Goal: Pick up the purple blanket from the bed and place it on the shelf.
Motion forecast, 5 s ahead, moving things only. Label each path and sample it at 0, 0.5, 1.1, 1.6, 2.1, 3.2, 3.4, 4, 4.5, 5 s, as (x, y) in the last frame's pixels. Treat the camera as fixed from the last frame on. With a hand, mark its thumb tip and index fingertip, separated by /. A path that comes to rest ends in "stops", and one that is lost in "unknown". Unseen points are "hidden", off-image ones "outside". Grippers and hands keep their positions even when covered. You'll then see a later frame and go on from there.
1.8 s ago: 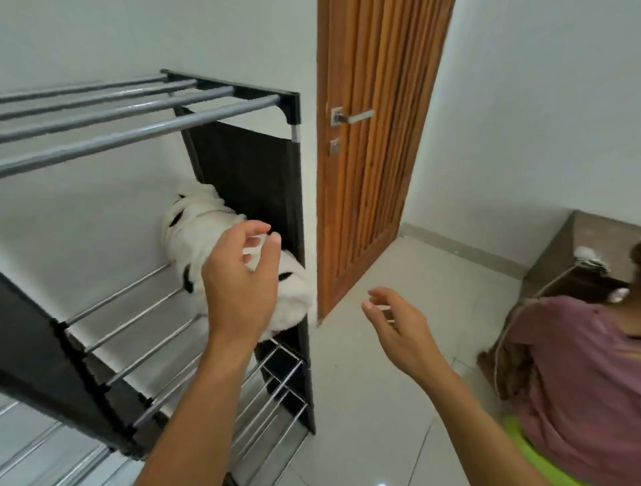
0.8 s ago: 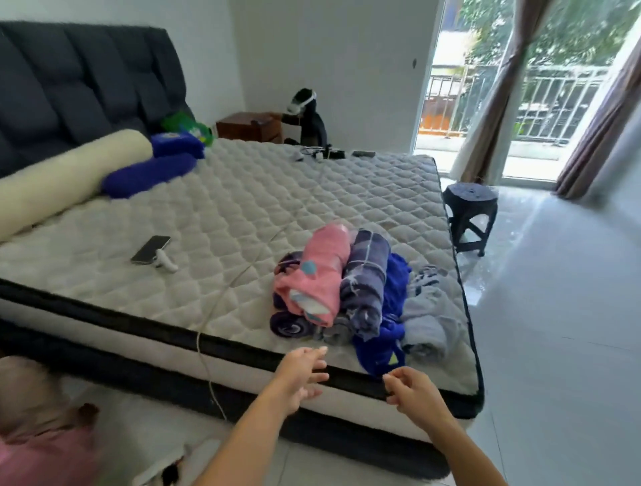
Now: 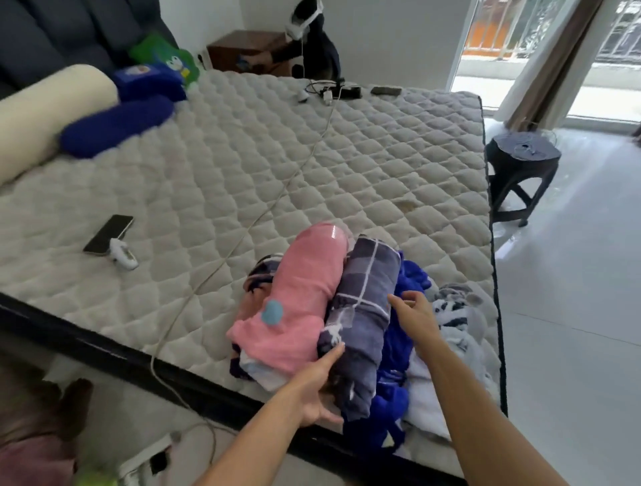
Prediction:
purple checked blanket: (361, 319) (360, 313) (352, 315) outside hidden hidden hidden hidden hidden hidden
left hand: (346, 345)/(347, 365) (354, 321)/(356, 342) (311, 357)/(330, 367) outside unknown
right hand: (387, 293)/(398, 295) (368, 253)/(379, 253) (360, 243)/(370, 243) outside unknown

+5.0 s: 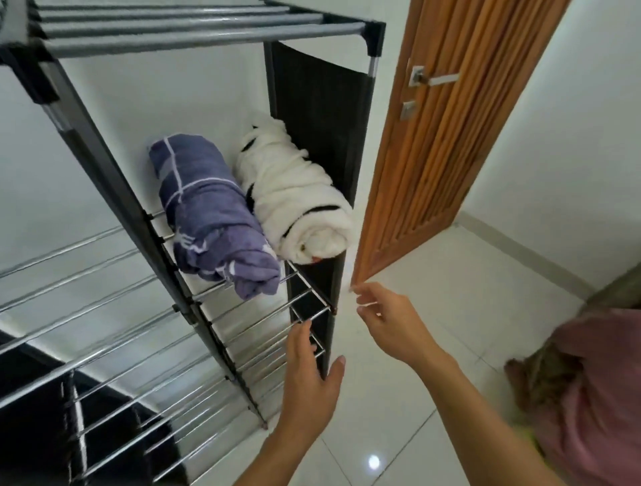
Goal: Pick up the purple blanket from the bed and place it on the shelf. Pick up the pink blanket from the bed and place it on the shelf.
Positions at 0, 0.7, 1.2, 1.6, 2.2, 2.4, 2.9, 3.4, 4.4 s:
left hand: (342, 355)/(311, 316) outside unknown

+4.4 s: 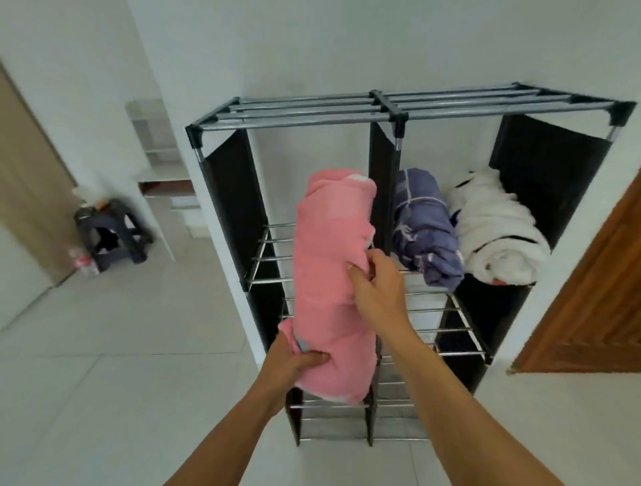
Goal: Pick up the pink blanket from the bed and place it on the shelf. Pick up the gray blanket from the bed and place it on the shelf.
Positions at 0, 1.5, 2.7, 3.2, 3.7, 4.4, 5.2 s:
pink blanket: (333, 283) (343, 234) hidden hidden hidden hidden hidden
left hand: (333, 362)/(316, 323) (343, 203)/(333, 215) outside unknown
right hand: (349, 265)/(351, 261) (344, 235)/(359, 213) outside unknown

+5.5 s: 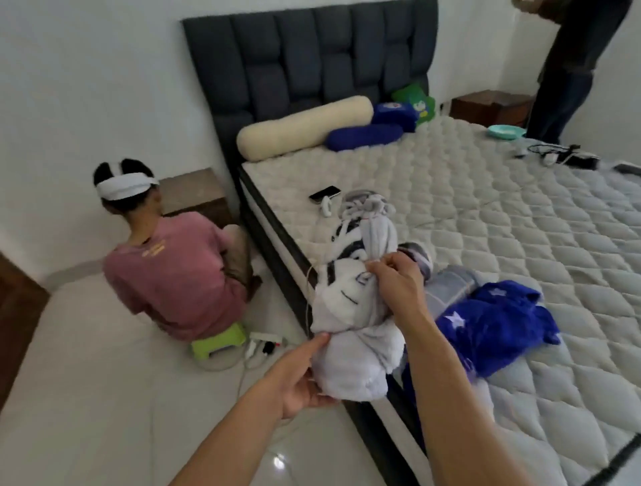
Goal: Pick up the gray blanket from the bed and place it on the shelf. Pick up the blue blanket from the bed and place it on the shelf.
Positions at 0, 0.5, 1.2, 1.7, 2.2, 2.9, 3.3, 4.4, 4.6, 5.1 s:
light gray patterned blanket: (356, 299) outside hidden hidden hidden hidden hidden hidden hidden hidden
left hand: (332, 336)/(338, 356) outside unknown
right hand: (368, 262)/(379, 271) outside unknown

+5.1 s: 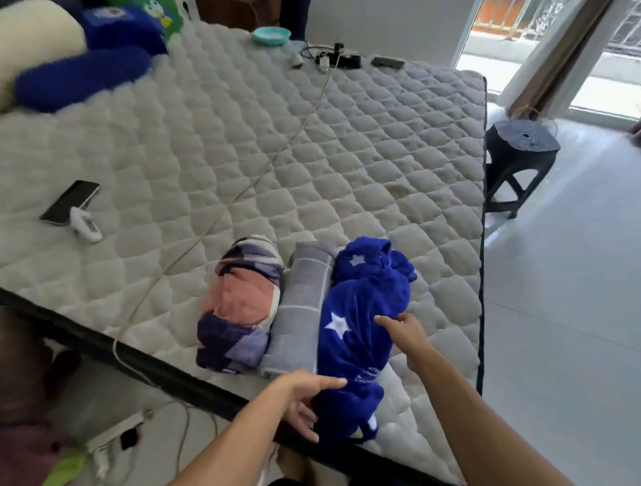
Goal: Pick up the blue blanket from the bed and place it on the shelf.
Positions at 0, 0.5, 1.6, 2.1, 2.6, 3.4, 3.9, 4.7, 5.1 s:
blue blanket with white stars: (359, 326) (362, 323) outside hidden hidden hidden hidden hidden hidden
left hand: (350, 385)/(319, 388) (358, 384)/(337, 396) outside unknown
right hand: (375, 316)/(388, 321) (370, 316)/(372, 318) outside unknown

